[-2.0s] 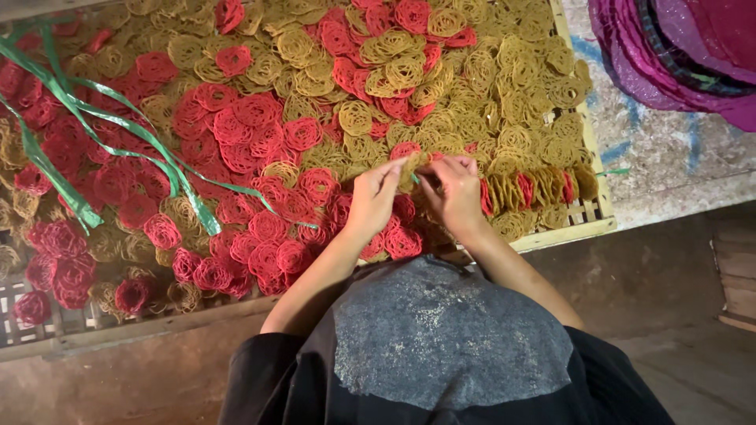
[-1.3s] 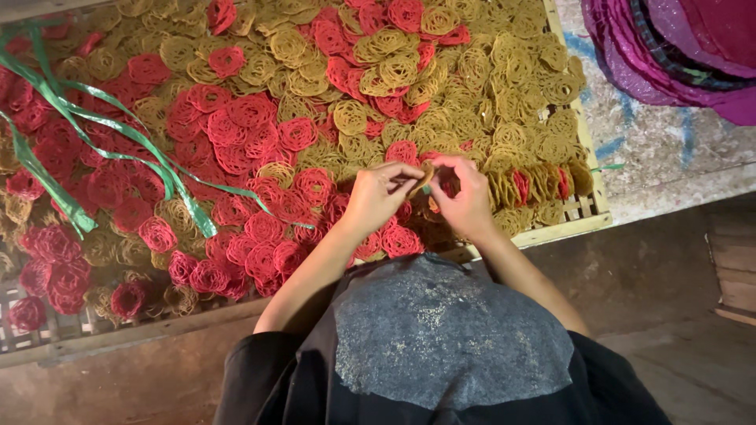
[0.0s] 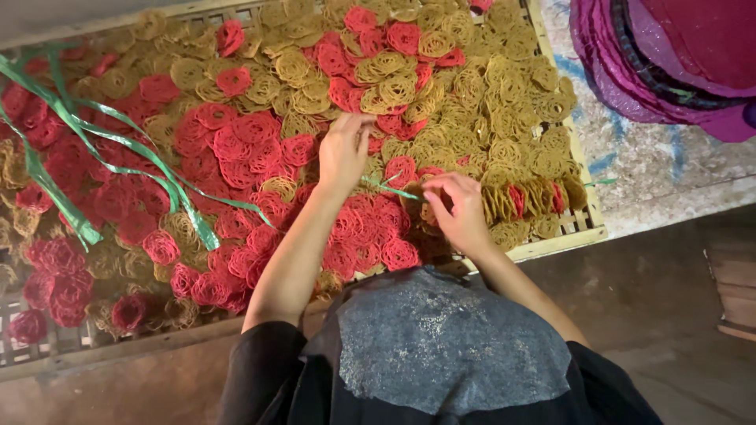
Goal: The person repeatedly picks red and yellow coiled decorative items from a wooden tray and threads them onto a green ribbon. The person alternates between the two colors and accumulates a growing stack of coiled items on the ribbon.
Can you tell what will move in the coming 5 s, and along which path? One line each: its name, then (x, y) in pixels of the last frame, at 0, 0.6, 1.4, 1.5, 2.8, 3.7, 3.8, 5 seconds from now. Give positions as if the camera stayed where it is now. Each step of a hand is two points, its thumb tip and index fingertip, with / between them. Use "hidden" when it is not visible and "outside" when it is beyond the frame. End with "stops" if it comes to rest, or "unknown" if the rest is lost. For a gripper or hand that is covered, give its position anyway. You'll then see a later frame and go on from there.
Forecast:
yellow coil: (397, 89) (395, 101) (401, 174) (403, 173) hidden hidden hidden hidden
yellow coil: (349, 131) (349, 131) (349, 131) (349, 131) (350, 125) (408, 181) (409, 183) (422, 199)
left hand: (369, 129)/(374, 116) (386, 100)/(389, 90) (394, 187)/(395, 168) (396, 189)/(397, 169) (357, 136)/(354, 109) (401, 188)/(407, 177) (403, 191)/(409, 179) (414, 208)/(420, 199)
right hand: (427, 193)/(428, 186) (400, 197)/(400, 192) (408, 184)/(410, 177) (407, 184)/(412, 177) (436, 193)/(432, 189) (415, 195)/(418, 189) (415, 197)/(418, 189) (430, 207)/(435, 194)

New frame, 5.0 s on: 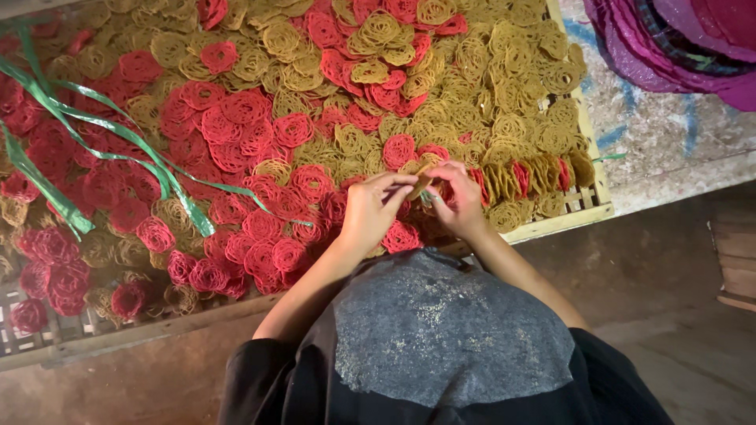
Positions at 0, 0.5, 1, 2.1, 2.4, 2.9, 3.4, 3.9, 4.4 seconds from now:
green ribbon strung with yellow and red coils: (506, 181) (506, 181) (505, 180) (506, 182) (505, 177) (511, 170) (511, 173) (509, 170) (508, 166)
yellow coil: (380, 29) (380, 29) (380, 29) (380, 29) (380, 29) (393, 16) (416, 117) (416, 144) (414, 152)
left hand: (410, 188)/(416, 178) (415, 195)/(415, 179) (408, 190)/(409, 179) (407, 189)/(409, 183) (411, 172)/(409, 166) (401, 62)/(409, 36) (397, 115)/(400, 107) (408, 154)/(408, 140) (403, 159)/(411, 147)
right hand: (427, 187)/(431, 173) (425, 183)/(432, 165) (417, 188)/(419, 173) (425, 186)/(423, 178) (443, 177)/(436, 163) (442, 159)/(440, 156) (435, 148)/(436, 146) (421, 149)/(429, 148) (421, 154)/(423, 142)

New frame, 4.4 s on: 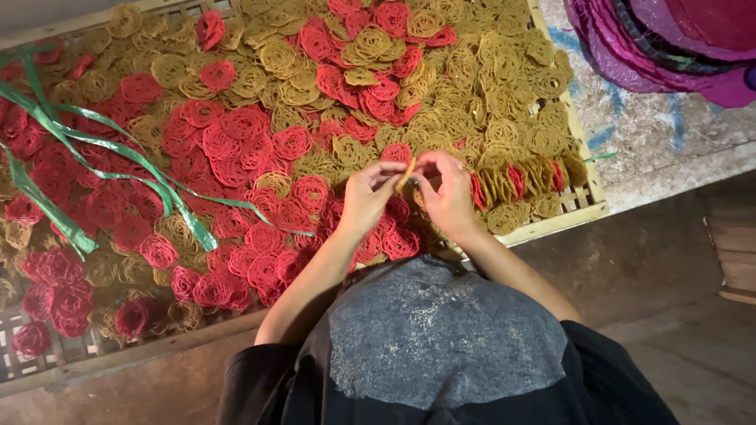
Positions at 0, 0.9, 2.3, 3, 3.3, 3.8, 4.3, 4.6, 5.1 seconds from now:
green ribbon strung with yellow and red coils: (500, 184) (503, 184) (513, 192) (511, 192) (511, 192) (510, 189) (511, 193) stops
yellow coil: (405, 175) (424, 189) hidden hidden hidden hidden hidden hidden hidden
yellow coil: (372, 44) (372, 44) (417, 169) (421, 177) (421, 183) (433, 186) (438, 195) hidden hidden
yellow coil: (360, 78) (360, 78) (360, 78) (360, 78) (360, 78) (360, 78) (369, 65) (386, 97) (400, 177)
left hand: (397, 179)/(405, 167) (425, 156)/(426, 145) (407, 177)/(408, 167) (404, 185)/(410, 172) (408, 187)/(416, 173) (411, 180)/(414, 175) (363, 90)/(374, 58) (371, 102)/(372, 91) (396, 171)/(394, 163)
right hand: (414, 175)/(415, 164) (436, 177)/(435, 173) (420, 178)/(426, 176) (423, 187)/(429, 183) (425, 190)/(427, 185) (450, 190)/(442, 176) (445, 183)/(445, 183) (436, 176)/(435, 175) (415, 179)/(421, 179)

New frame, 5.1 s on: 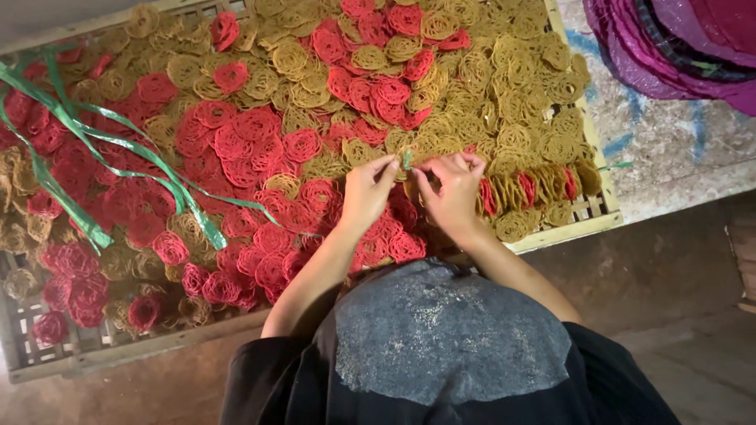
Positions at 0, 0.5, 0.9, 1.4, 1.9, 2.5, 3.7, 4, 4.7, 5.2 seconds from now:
yellow coil: (398, 166) (410, 161) (410, 162) (410, 164) (416, 174) (426, 189) hidden hidden hidden hidden
red coil: (301, 145) (301, 145) (301, 145) (301, 145) (301, 145) (301, 145) (394, 176) (397, 181) (405, 176) (408, 182)
left hand: (397, 163)/(396, 157) (403, 169)/(403, 160) (400, 172)/(403, 159) (406, 178)/(407, 160) (395, 190)/(407, 169) (412, 178)/(421, 170) (382, 170)/(389, 166) (392, 176)/(393, 173) (393, 185)/(398, 170) (398, 187)/(403, 172)
right hand: (414, 170)/(421, 170) (412, 177)/(421, 173) (416, 178)/(417, 172) (420, 183)/(419, 177) (416, 186)/(421, 184) (448, 182)/(445, 168) (410, 183)/(413, 178) stops

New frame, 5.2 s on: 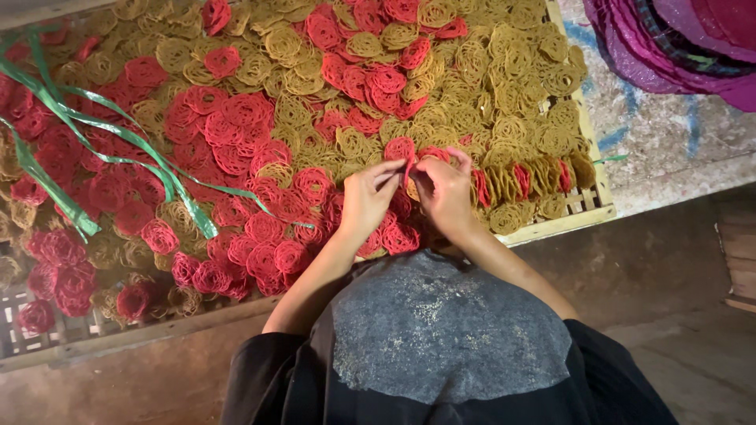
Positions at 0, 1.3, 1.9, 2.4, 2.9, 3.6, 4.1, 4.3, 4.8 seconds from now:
red coil: (409, 171) (414, 188) hidden hidden hidden hidden hidden hidden hidden
red coil: (207, 100) (210, 106) (397, 167) (400, 168) (402, 180) (414, 191) hidden hidden hidden
red coil: hidden hidden (204, 96) (204, 96) (204, 96) (258, 102) (294, 106) (389, 155) (417, 169)
left hand: (397, 177)/(402, 161) (238, 109)/(233, 89) (388, 172)/(393, 165) (387, 177)/(396, 164) (392, 176)/(388, 175) (229, 95)/(232, 86) (281, 113)/(279, 106) (374, 151)/(371, 141) (410, 181)/(411, 163)
right hand: (413, 175)/(415, 172) (420, 177)/(420, 175) (406, 174)/(412, 173) (407, 177)/(409, 171) (410, 184)/(401, 165) (428, 181)/(426, 180) (420, 175)/(423, 173) (420, 172)/(421, 171) (420, 173)/(428, 163)

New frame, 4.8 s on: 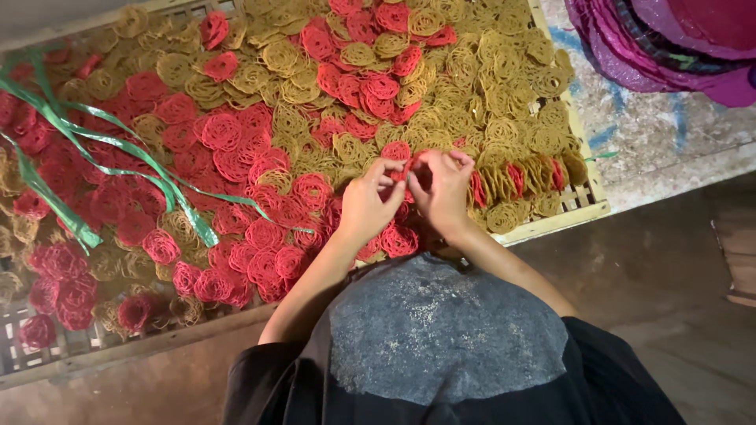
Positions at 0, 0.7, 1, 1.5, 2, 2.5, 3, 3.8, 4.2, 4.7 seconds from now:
green ribbon strung with yellow and red coils: (499, 182) (502, 191) (504, 194) (471, 181) (407, 162) (392, 130) (401, 145) (384, 174) (389, 171) (387, 184)
left hand: (399, 182)/(400, 166) (398, 185)/(399, 174) (402, 195)/(411, 177) (369, 173)/(379, 172) (271, 160)/(286, 161) (256, 149)/(269, 149) (404, 96)/(410, 107) (383, 138)/(390, 134) (381, 142)/(383, 129) (366, 149)/(370, 144)
right hand: (409, 175)/(417, 165) (425, 194)/(422, 178) (418, 189)/(419, 183) (602, 157)/(599, 167) (534, 121)/(527, 123) (512, 87)/(510, 88) (425, 87)/(423, 77) (402, 143)/(384, 134) (403, 134)/(399, 126) (391, 157)/(381, 137)

